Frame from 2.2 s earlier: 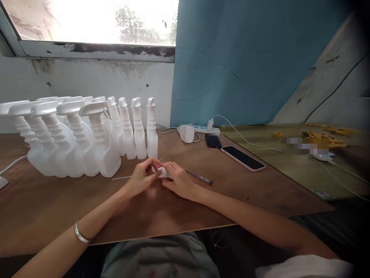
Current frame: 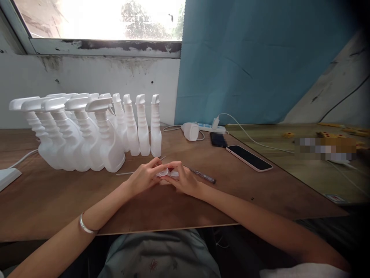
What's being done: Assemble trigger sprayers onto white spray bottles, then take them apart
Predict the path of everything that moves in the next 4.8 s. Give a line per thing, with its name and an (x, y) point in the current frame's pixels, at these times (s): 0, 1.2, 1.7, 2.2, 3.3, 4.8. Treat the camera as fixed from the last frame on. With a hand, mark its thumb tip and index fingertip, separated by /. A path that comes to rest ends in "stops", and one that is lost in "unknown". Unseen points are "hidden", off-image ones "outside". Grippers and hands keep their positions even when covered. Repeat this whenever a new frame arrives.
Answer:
thin white dip tube: hidden (192, 142) (196, 135) (192, 131) (178, 133) (168, 132)
left hand: (164, 176)/(168, 171) (166, 180)/(164, 171) (165, 179)/(162, 172) (167, 181)/(163, 174) (167, 183)/(166, 174) (169, 184)/(164, 173)
right hand: (164, 178)/(168, 169) (182, 147)/(182, 144) (169, 162)/(170, 161) (168, 163)/(168, 162) (164, 168)/(166, 168) (164, 165)/(165, 166)

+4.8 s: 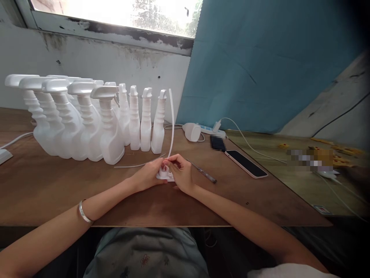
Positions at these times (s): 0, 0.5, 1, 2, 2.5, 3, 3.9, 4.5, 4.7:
white plastic spray bottle: (192, 132) (192, 132) (192, 132) (198, 124) (192, 106) (160, 18) (184, 136) (183, 137) (186, 136)
white trigger sprayer head: (165, 175) (165, 175) (162, 176) (168, 175) (167, 175) (167, 176) (136, 143) stops
thin white dip tube: (173, 129) (170, 129) (144, 140) (163, 131) (164, 133) (167, 148) hidden hidden hidden
left hand: (168, 181)/(165, 170) (168, 182)/(165, 170) (168, 181)/(165, 171) (169, 182)/(165, 171) (168, 182)/(165, 171) (168, 182)/(166, 171) (144, 139)/(136, 138) (144, 140)/(135, 139) (146, 141)/(138, 140)
right hand: (166, 162)/(167, 163) (166, 162)/(166, 164) (164, 167)/(166, 171) (206, 118)/(219, 119) unknown

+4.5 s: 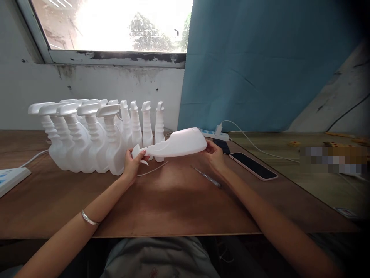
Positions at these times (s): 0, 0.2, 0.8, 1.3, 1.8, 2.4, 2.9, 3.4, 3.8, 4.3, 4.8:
white plastic spray bottle: (183, 144) (185, 143) (183, 148) (184, 145) (185, 145) (184, 145) (186, 146) (184, 145) (184, 148) (185, 148) (187, 151)
white trigger sprayer head: (138, 154) (140, 155) (143, 156) (141, 160) (143, 161) (142, 161) (144, 162) (142, 162) (143, 162) stops
left hand: (146, 150)/(138, 150) (148, 150)/(141, 150) (153, 155)/(144, 151) (148, 151)/(148, 155) (153, 158)/(147, 154) (152, 158)/(148, 154) (153, 160)/(148, 154) (151, 159)/(148, 155) (153, 159)/(148, 155) (152, 157)/(148, 155) (155, 159)/(148, 154)
right hand: (197, 151)/(201, 141) (201, 146)/(209, 147) (201, 149)/(203, 144) (198, 152)/(202, 139) (199, 148)/(204, 141) (198, 153)/(202, 139) (203, 147)/(209, 147) (203, 150)/(203, 140) (202, 147)/(210, 149) (205, 149)/(206, 142) (202, 146)/(206, 145)

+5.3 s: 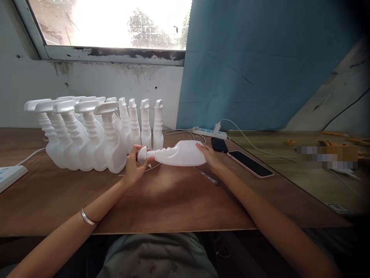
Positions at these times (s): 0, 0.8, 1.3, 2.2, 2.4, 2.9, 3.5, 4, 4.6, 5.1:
white plastic spray bottle: (184, 154) (186, 151) (186, 155) (190, 139) (180, 140) (170, 141) stops
white trigger sprayer head: (142, 155) (144, 156) (143, 153) (203, 109) (189, 106) (173, 106) stops
thin white dip tube: (150, 169) (150, 169) (150, 169) (150, 169) (150, 169) (155, 167) (156, 159) (192, 126) (191, 126) (208, 126)
left hand: (154, 157)/(147, 150) (154, 152)/(150, 151) (155, 155)/(148, 148) (150, 171)/(150, 166) (150, 171)/(150, 168) (149, 170)/(157, 168) (153, 165)/(157, 159) (156, 172)/(161, 172) (159, 179)/(164, 178) (159, 178)/(163, 178)
right hand: (197, 144)/(195, 148) (206, 142)/(203, 139) (202, 152)/(200, 146) (184, 151)/(194, 145) (176, 152)/(185, 145) (176, 156)/(180, 148) (175, 163)/(174, 163) (198, 146)/(189, 149) (192, 146)/(188, 148) (189, 148)/(188, 147)

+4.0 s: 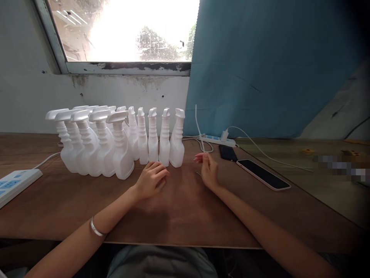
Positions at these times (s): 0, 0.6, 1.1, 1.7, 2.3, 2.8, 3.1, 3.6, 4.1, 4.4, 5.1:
white plastic spray bottle: (177, 148) (177, 148) (177, 148) (177, 148) (177, 148) (182, 149) (194, 153) (177, 162) (176, 168) (175, 168) (178, 171)
white trigger sprayer head: (180, 114) (180, 114) (180, 114) (180, 114) (180, 114) (193, 109) (252, 132) (218, 158) (218, 156) (218, 157) (220, 156)
thin white dip tube: (199, 134) (199, 134) (216, 134) (203, 157) (193, 160) stops
left hand: (163, 180)/(167, 180) (165, 187)/(170, 186) (166, 186)/(170, 186) (166, 187)/(170, 186) (166, 186)/(170, 186) (167, 184)/(170, 180) (171, 176)/(168, 164) (157, 167)/(161, 161) (166, 172)/(160, 158) (153, 157)/(163, 161) (166, 167)/(163, 166)
right hand: (205, 155)/(196, 157) (199, 154)/(195, 156) (196, 156)/(195, 155) (189, 161)/(187, 161) (176, 169)/(174, 158) (184, 163)/(195, 158) (183, 168)/(194, 157) (208, 148)/(199, 152) (206, 151)/(202, 155) (208, 151)/(197, 156) (210, 151)/(198, 155)

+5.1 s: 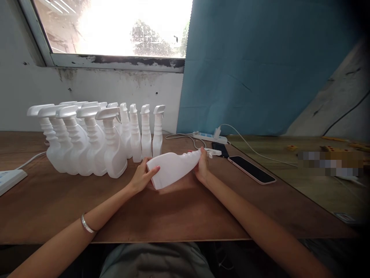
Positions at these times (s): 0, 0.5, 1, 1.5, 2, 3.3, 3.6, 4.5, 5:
white plastic spray bottle: (171, 168) (170, 167) (163, 153) (168, 152) (173, 147) (188, 139) (190, 139) stops
white trigger sprayer head: (212, 153) (225, 153) (252, 157) (183, 163) (183, 166) (173, 168) (173, 168) (171, 168) (166, 170)
thin white dip tube: hidden (205, 153) (209, 158) (213, 207) (202, 215) (202, 215) (202, 215) (203, 217) (216, 188)
left hand: (158, 165)/(156, 164) (153, 160)/(160, 166) (141, 153)/(149, 155) (152, 161)/(156, 156) (159, 156)/(165, 154) unknown
right hand: (202, 148)/(191, 152) (216, 146)/(208, 149) (244, 148)/(237, 149) (176, 168)/(178, 165) (173, 168)/(177, 151) (190, 140)/(198, 138) (191, 140)/(202, 137) (175, 177)/(180, 177) (180, 175)/(175, 174)

